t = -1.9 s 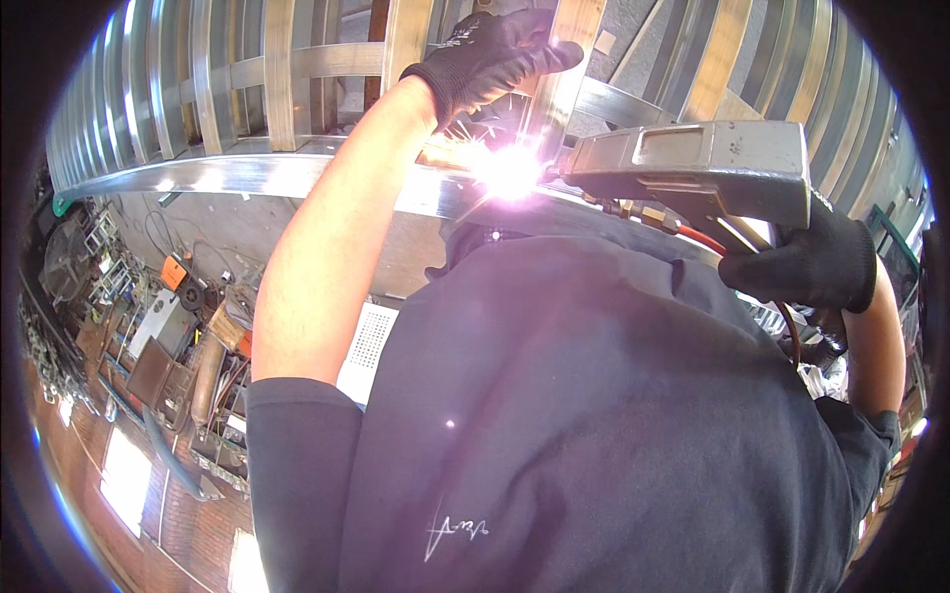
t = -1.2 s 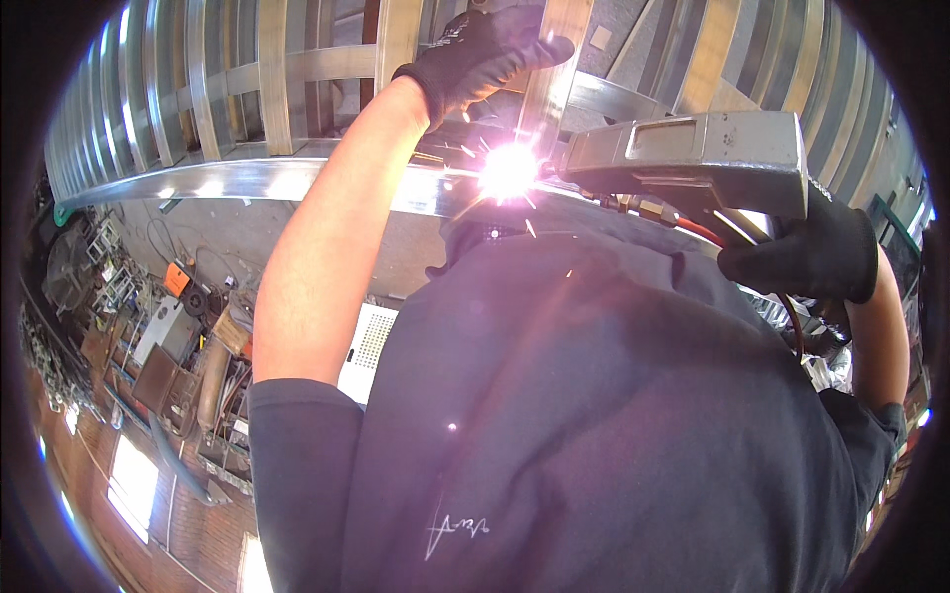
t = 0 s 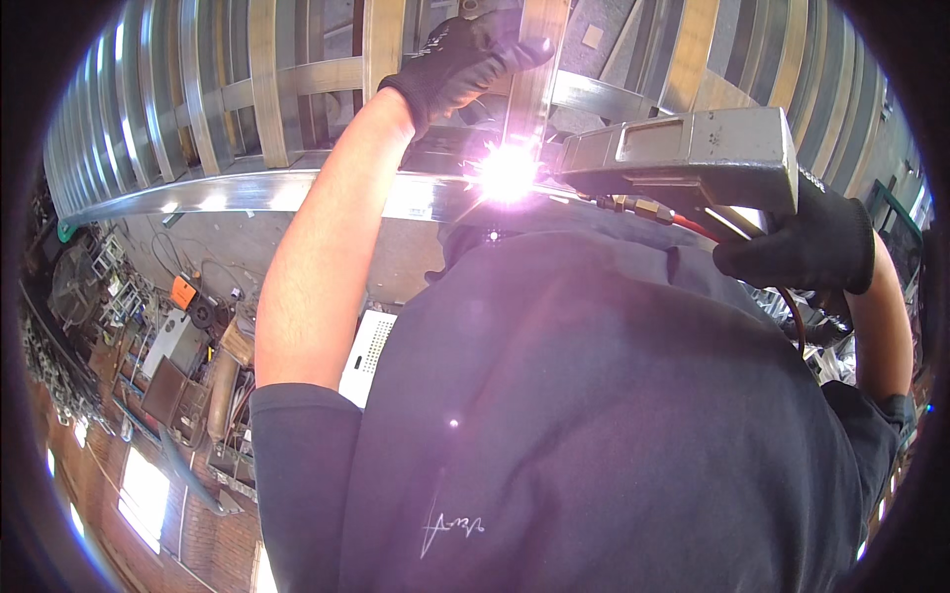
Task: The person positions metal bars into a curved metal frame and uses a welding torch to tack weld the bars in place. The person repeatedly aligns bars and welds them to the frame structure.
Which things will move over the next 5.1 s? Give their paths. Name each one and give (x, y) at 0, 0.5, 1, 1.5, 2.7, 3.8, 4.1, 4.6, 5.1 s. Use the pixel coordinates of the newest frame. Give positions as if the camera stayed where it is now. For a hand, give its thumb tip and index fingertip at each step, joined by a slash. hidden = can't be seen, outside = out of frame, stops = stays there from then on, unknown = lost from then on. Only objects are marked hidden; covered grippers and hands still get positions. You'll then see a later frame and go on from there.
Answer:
handheld welding torch: (680, 157) (682, 157) (684, 154) (686, 152) (691, 162) (690, 162) (705, 158) (868, 185) (740, 193)
left hand: (554, 43)/(541, 21) (547, 43)/(536, 22) (460, 22)/outside (269, 149)/(226, 163) (270, 158)/(241, 151) (273, 158)/(239, 154) (267, 158)/(239, 150) (292, 140)/(265, 130) (417, 146)/(372, 113)
right hand: (719, 259)/(714, 174) (727, 259)/(713, 185) (721, 253)/(710, 180) (727, 258)/(727, 179) (736, 266)/(733, 188) (722, 261)/(726, 186) (739, 258)/(744, 195) (791, 242)/(764, 237) (654, 203)/(667, 203)

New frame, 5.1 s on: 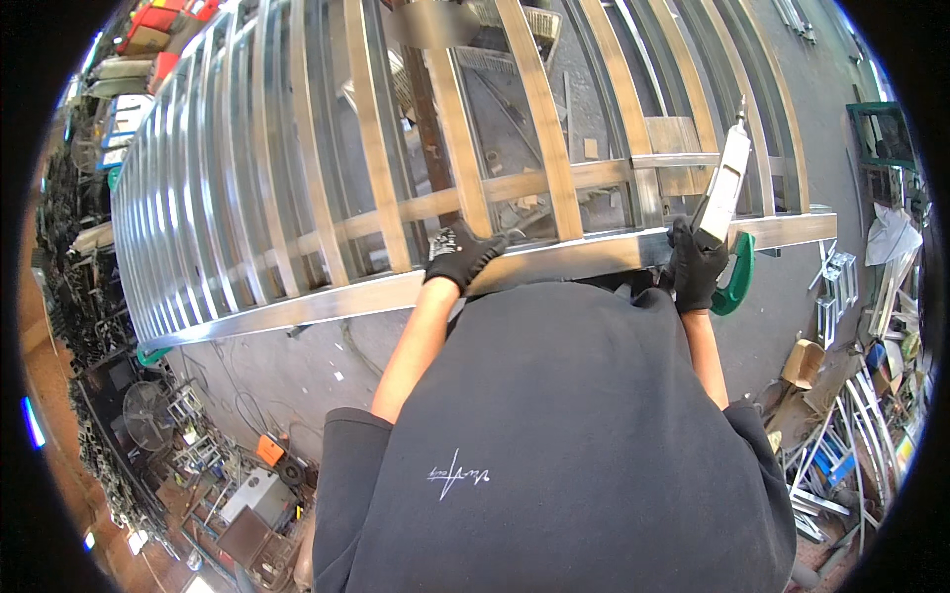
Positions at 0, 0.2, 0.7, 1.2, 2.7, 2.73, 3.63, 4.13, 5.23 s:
handheld welding torch: (726, 181) (709, 191) (695, 189) (692, 193) (694, 196) (691, 191) (683, 193) (672, 197) (700, 235)
wooden spacer block with metal crossbar: (672, 157) (672, 157) (672, 157) (672, 157) (672, 157) (672, 157) (672, 157) (660, 158) (706, 183)
square metal bar: (451, 111) (451, 111) (451, 111) (435, 35) (435, 40) (430, 38) (513, 19) stops
left hand: (510, 243)/(468, 232) (513, 239)/(480, 223) (498, 228)/(471, 210) (453, 95)/(456, 92) (463, 75)/(472, 80) (460, 75)/(470, 79) (638, 191)/(646, 119) (643, 168)/(654, 119) (689, 195)/(695, 143)
right hand: (680, 223)/(688, 220) (676, 228)/(695, 208) (666, 225)/(689, 208) (659, 231)/(697, 208) (663, 230)/(688, 212) (662, 228)/(687, 210) (648, 236)/(693, 208) (653, 244)/(688, 216) (667, 254)/(692, 240)

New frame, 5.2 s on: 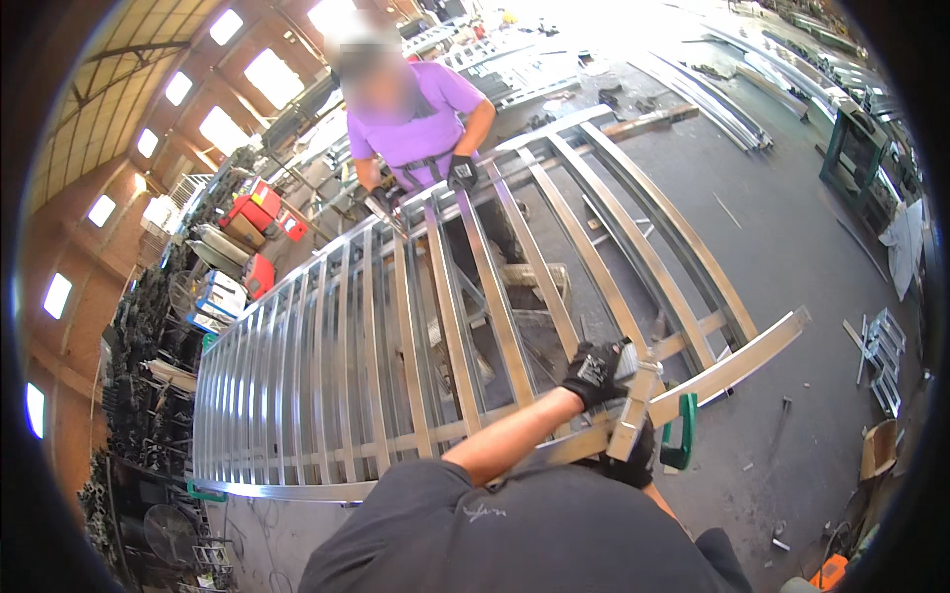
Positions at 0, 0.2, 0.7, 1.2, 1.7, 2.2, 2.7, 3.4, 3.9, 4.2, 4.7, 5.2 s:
handheld welding torch: (634, 411) (651, 419) (641, 434) (646, 428) (663, 416) (599, 410) (622, 405) (621, 407) (618, 416) (608, 390) (585, 405) (581, 408)
wooden spacer block with metal crossbar: (625, 371) (622, 380) (616, 377) (617, 405) (477, 365) (488, 407) (494, 406) (500, 419) stops
square metal bar: (494, 299) (494, 299) (494, 299) (494, 299) (494, 299) (494, 299) (494, 299) (494, 299) (456, 344) (459, 352) stops
left hand: (624, 385)/(620, 345) (620, 374)/(616, 366) (620, 370)/(613, 344) (613, 394)/(615, 364) (463, 366)/(454, 326) (498, 395)/(505, 369) (508, 402)/(520, 376) (522, 394)/(515, 381) (459, 389)/(458, 379) (468, 406)/(464, 394) (479, 411)/(472, 395) (487, 441)/(463, 404)
right hand: (609, 434)/(629, 416) (616, 447)/(641, 426) (620, 457)/(638, 436) (630, 435)/(649, 410) (626, 448)/(643, 423) (596, 435)/(611, 404) (609, 430)/(624, 410) (607, 428)/(622, 410) (603, 444)/(623, 412) (599, 425)/(607, 396) (584, 436)/(591, 399) (588, 435)/(592, 401)

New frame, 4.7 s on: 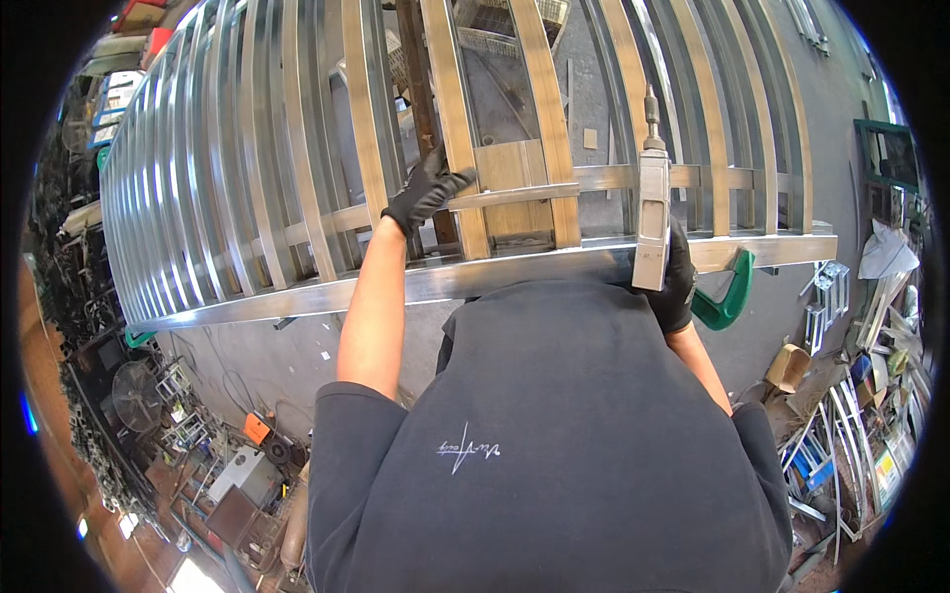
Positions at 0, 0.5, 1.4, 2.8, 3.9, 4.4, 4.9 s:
handheld welding torch: (652, 216) (641, 215) (635, 209) (653, 222) (702, 243) (699, 246) (683, 222)
square metal bar: (447, 86) (437, 78) (434, 17) (450, 98) (462, 137) (458, 132) (461, 123)
left hand: (472, 175)/(455, 143) (473, 216)/(434, 154) (510, 235)/(499, 153) (464, 153)/(462, 145) (474, 161)/(470, 148) (474, 159)/(471, 150) (477, 151)/(470, 144)
right hand: (637, 257)/(666, 213) (640, 255)/(661, 213) (635, 255)/(661, 214) (638, 261)/(668, 219) (656, 276)/(657, 278) (663, 282)/(669, 265) (655, 260)/(663, 242)

